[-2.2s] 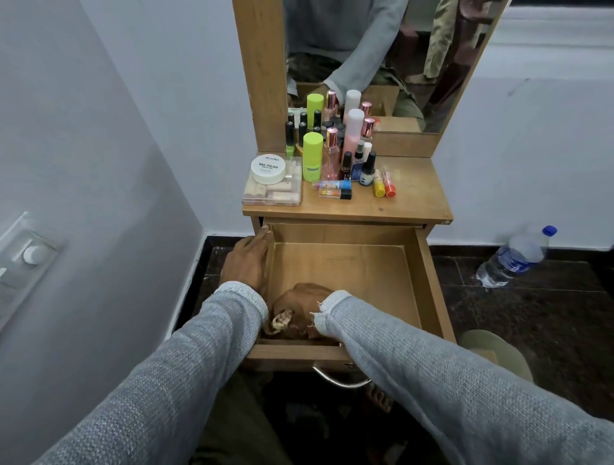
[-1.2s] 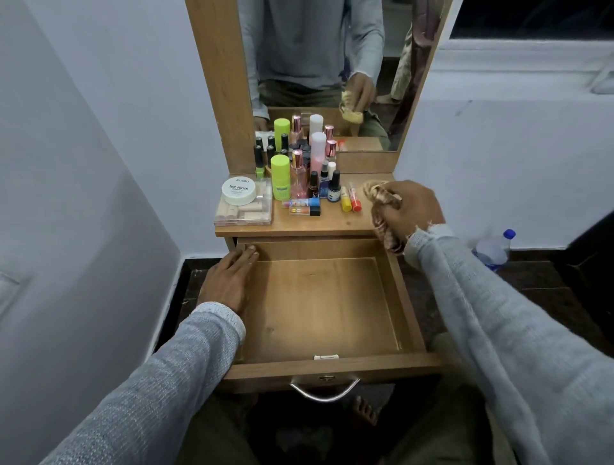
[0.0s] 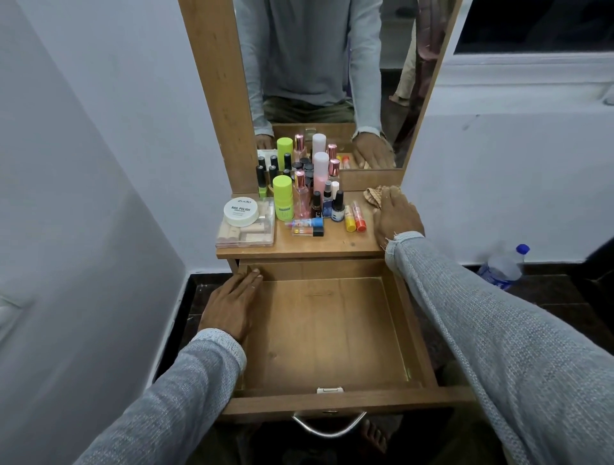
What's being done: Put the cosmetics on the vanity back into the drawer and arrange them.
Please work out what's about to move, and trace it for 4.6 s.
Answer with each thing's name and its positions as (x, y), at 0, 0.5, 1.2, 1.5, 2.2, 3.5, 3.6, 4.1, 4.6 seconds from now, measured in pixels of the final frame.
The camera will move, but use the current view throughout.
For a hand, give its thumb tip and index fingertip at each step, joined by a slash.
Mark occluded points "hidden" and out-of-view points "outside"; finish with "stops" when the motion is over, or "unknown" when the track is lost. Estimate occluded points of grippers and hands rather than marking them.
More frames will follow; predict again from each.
checkered brown cloth: (374, 197) (376, 195) hidden hidden hidden hidden hidden (381, 214) (381, 214)
green nail polish bottle: (262, 183) (262, 183) (262, 183) (262, 183) (262, 183) (252, 174) (249, 168) (246, 191) (278, 290)
clear nail polish bottle with black cap: (273, 174) (273, 174) (273, 174) (273, 174) (273, 174) (286, 170) (286, 166) (281, 155) (290, 279)
left hand: (239, 301)/(259, 269) (239, 302)/(260, 270) (256, 296)/(258, 290) (273, 259)/(274, 248) (270, 233)/(272, 220) (244, 153)/(248, 147) (240, 146)/(244, 139) (238, 166)/(238, 159) (274, 278)/(277, 268)
right hand: (376, 210)/(387, 188) (376, 203)/(382, 185) (340, 187)/(338, 180) (329, 186)/(326, 172) (323, 178)/(320, 167) (294, 155)/(289, 159) (294, 151)/(290, 152) (290, 125)/(285, 131) (293, 254)/(292, 257)

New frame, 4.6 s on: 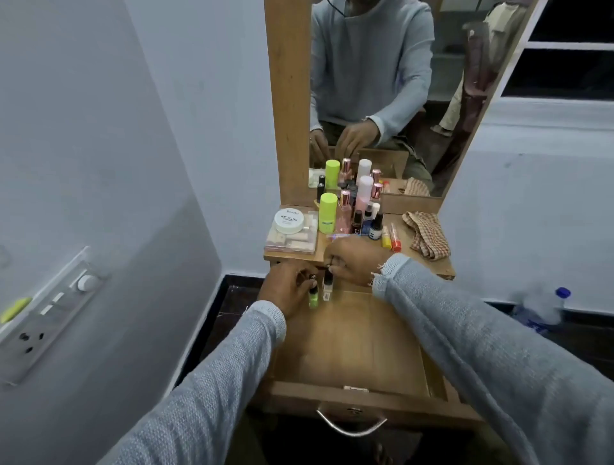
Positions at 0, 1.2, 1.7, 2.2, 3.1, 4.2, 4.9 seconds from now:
green nail polish bottle: (314, 294) (310, 317) (308, 314) (308, 313) (310, 314) (311, 314) (296, 319)
clear nail polish bottle with black cap: (327, 286) (324, 313) (324, 313) (324, 313) (324, 313) (322, 313) (305, 315)
orange-yellow nail polish bottle: (319, 196) (319, 196) (318, 197) (317, 193) (340, 313) (334, 312) (313, 306)
left hand: (313, 283)/(316, 275) (314, 301)/(307, 296) (304, 294)/(305, 290) (305, 295)/(305, 288) (304, 310)/(309, 296) (293, 296)/(300, 288) (277, 289)/(280, 279)
right hand: (333, 263)/(331, 266) (323, 248)/(326, 253) (317, 174)/(322, 170) (318, 169)/(321, 167) (342, 298)/(348, 308) (316, 333)/(322, 326) (294, 330)/(309, 307)

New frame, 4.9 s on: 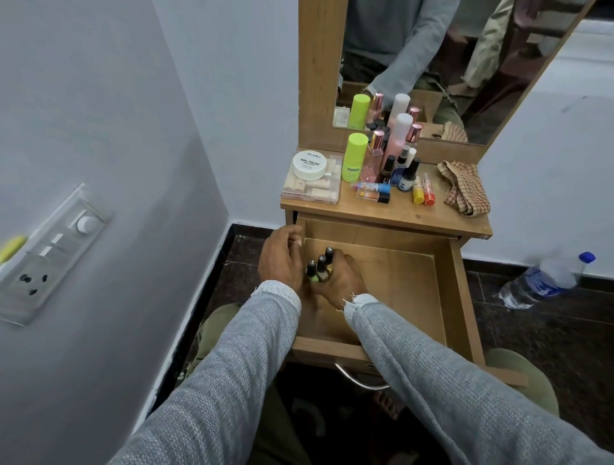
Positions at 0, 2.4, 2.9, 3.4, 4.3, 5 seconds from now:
green nail polish bottle: (313, 272) (309, 251) (309, 250) (309, 251) hidden hidden
clear nail polish bottle with black cap: (322, 268) (311, 239) (311, 238) (310, 239) hidden hidden
orange-yellow nail polish bottle: (330, 260) (312, 229) (312, 228) (313, 228) hidden hidden
left hand: (295, 240)/(299, 230) (290, 242)/(293, 224) (291, 243)/(295, 225) (293, 244)/(296, 227) (370, 176)/(369, 163) (390, 160)/(386, 154)

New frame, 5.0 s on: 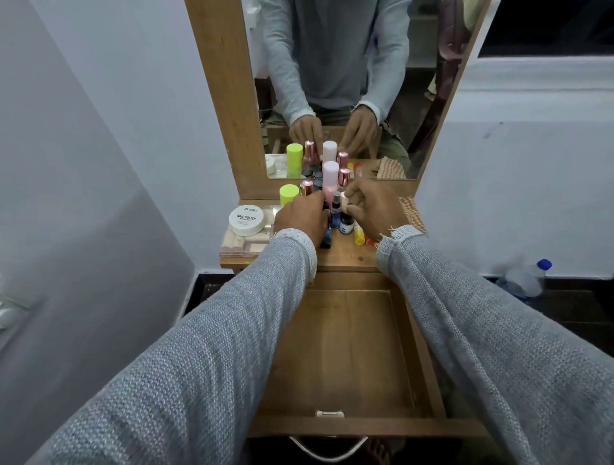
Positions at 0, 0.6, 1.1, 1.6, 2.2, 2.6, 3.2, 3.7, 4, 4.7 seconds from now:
dark brown nail polish bottle: (325, 213) (316, 239) (299, 328) (298, 331) (300, 336) (300, 336) (299, 336) (302, 334) stops
round blue-grey nail polish bottle: (346, 221) (347, 244) (321, 321) (317, 330) stops
dark nail polish with white cap: (344, 205) (344, 205) (344, 205) (344, 205) (344, 205) (346, 208) (339, 293) (329, 321) stops
left hand: (323, 207)/(321, 201) (315, 232)/(312, 221) (301, 328)/(300, 320) (300, 334)/(300, 324) (298, 335)/(299, 324) (297, 335)/(299, 323) (292, 341)/(300, 328) (290, 340)/(300, 329) (291, 342)/(300, 327) (285, 344)/(291, 330)
right hand: (347, 209)/(345, 196) (351, 227)/(353, 215) (326, 312)/(318, 301) (322, 322)/(313, 311) (360, 196)/(350, 188) (350, 207)/(348, 198) (343, 291)/(339, 281) (334, 319)/(329, 307) (337, 329)/(332, 306) (318, 343)/(322, 335)

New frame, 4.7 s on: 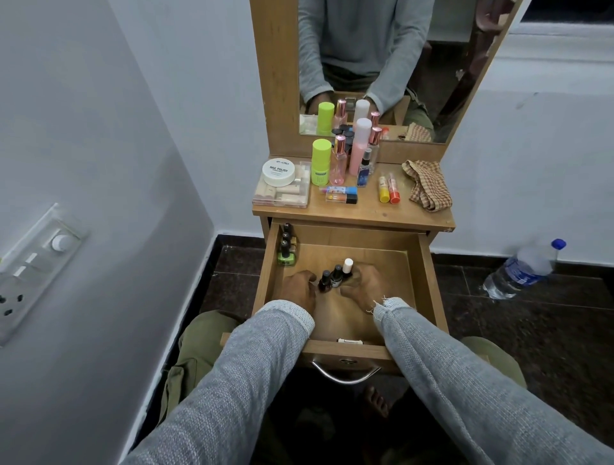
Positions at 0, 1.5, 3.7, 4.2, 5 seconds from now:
dark brown nail polish bottle: (325, 282) (313, 279) (299, 255) stops
round blue-grey nail polish bottle: (337, 276) (318, 270) (300, 247) stops
dark nail polish with white cap: (346, 269) (323, 259) (302, 236) stops
left hand: (308, 288)/(313, 278) (306, 298)/(313, 291) (306, 284)/(306, 276) (305, 281)/(306, 274) (317, 275)/(319, 267)
right hand: (338, 290)/(342, 284) (324, 282)/(316, 271) unknown

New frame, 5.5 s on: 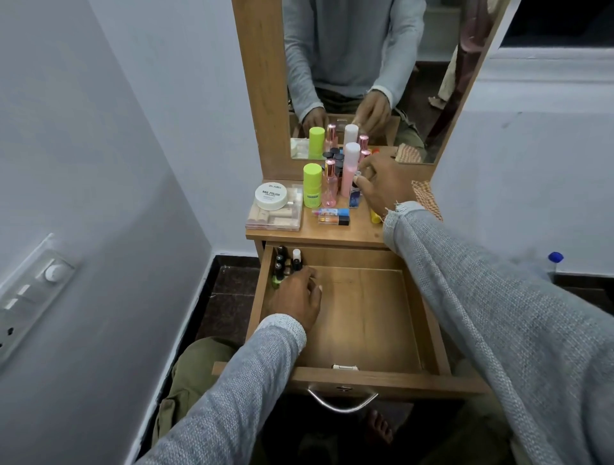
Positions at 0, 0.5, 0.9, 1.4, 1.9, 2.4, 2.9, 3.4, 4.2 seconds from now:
small blue spray bottle: (355, 192) (356, 193) (359, 201) (364, 207) stops
red lip balm tube: (384, 210) (384, 210) (384, 210) (384, 210) (384, 210) (388, 215) (375, 261) (333, 309) (333, 322)
left hand: (318, 283)/(317, 273) (316, 296)/(320, 287) (319, 294)/(324, 289) (318, 300)/(321, 294) (320, 300)/(321, 293) (322, 304)/(324, 296) (320, 304)/(320, 293) (314, 314)/(321, 309) (315, 323)/(319, 317)
right hand: (360, 177)/(361, 169) (360, 178)/(359, 172) (362, 185)/(364, 179) (366, 192)/(365, 187) (379, 210)/(380, 183) (388, 224)/(393, 217) (384, 272)/(391, 256) (346, 302)/(348, 295) (374, 202)/(388, 229)

